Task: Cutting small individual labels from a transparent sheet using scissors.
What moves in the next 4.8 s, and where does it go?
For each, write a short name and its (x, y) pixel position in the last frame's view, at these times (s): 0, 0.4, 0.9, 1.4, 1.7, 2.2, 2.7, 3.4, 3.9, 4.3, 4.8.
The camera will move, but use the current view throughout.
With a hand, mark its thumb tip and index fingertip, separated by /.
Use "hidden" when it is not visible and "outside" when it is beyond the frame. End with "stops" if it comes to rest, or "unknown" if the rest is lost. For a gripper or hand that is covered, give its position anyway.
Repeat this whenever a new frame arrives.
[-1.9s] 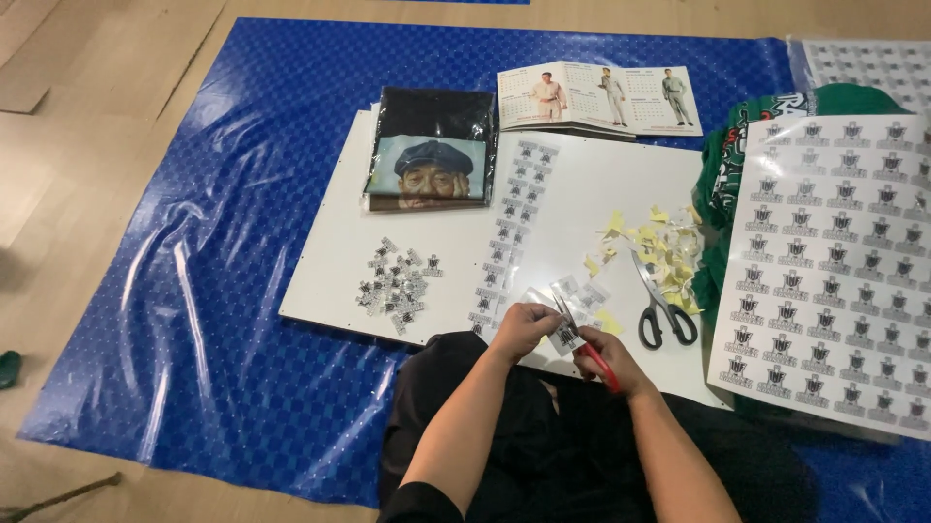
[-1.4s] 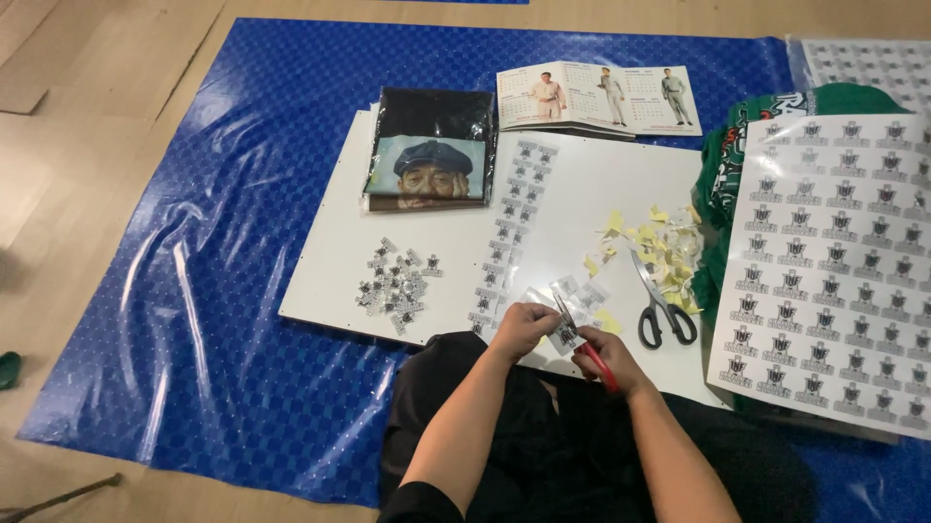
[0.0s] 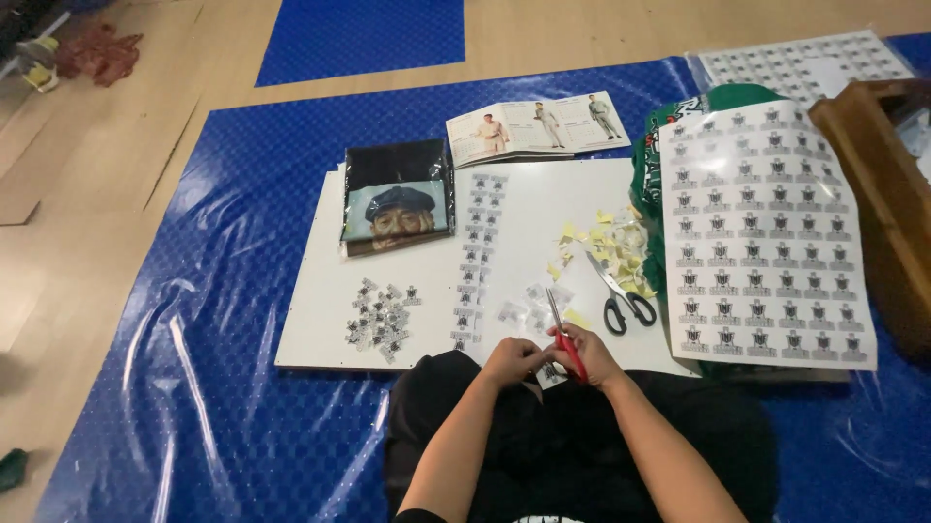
red-handled scissors: (563, 336) (579, 343) (575, 347) (590, 338) (579, 339) (578, 338) (573, 340) (589, 333) (585, 326) stops
small transparent label piece: (550, 372) (552, 367) (555, 372) (559, 341) (556, 343) (557, 363) (563, 365) (542, 324) (563, 356) (566, 332) (565, 335)
left hand: (546, 357)/(541, 365) (541, 362)/(538, 364) (548, 363)/(544, 363) (558, 335)/(548, 327) (553, 351)/(545, 357) (553, 370)/(544, 378) (552, 361)/(552, 350) (533, 321)/(535, 318) (555, 354)/(556, 333) (552, 336)/(548, 332) (555, 341)/(554, 341)
right hand: (546, 357)/(549, 335) (560, 359)/(568, 340) (559, 367)/(566, 345) (564, 355)/(574, 333) (562, 358)/(570, 339) (571, 358)/(575, 335) (578, 360)/(573, 337) (579, 348)/(588, 329) (575, 344)/(576, 324) (577, 336)/(583, 317) (575, 336)/(580, 319)

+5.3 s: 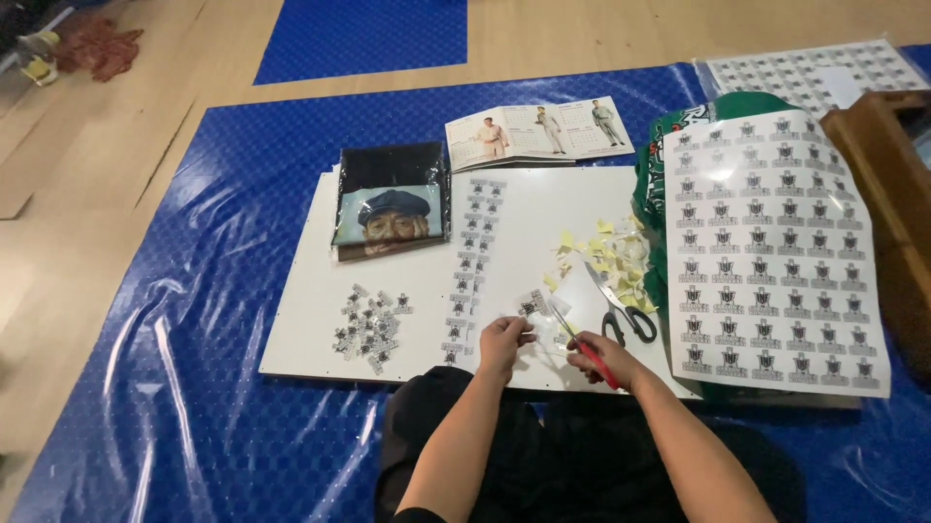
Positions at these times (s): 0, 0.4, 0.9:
left hand: (524, 322)/(526, 325) (540, 328)/(539, 331) (544, 328)/(542, 331)
right hand: (564, 357)/(569, 350) (552, 361)/(556, 357) (546, 357)/(547, 351)

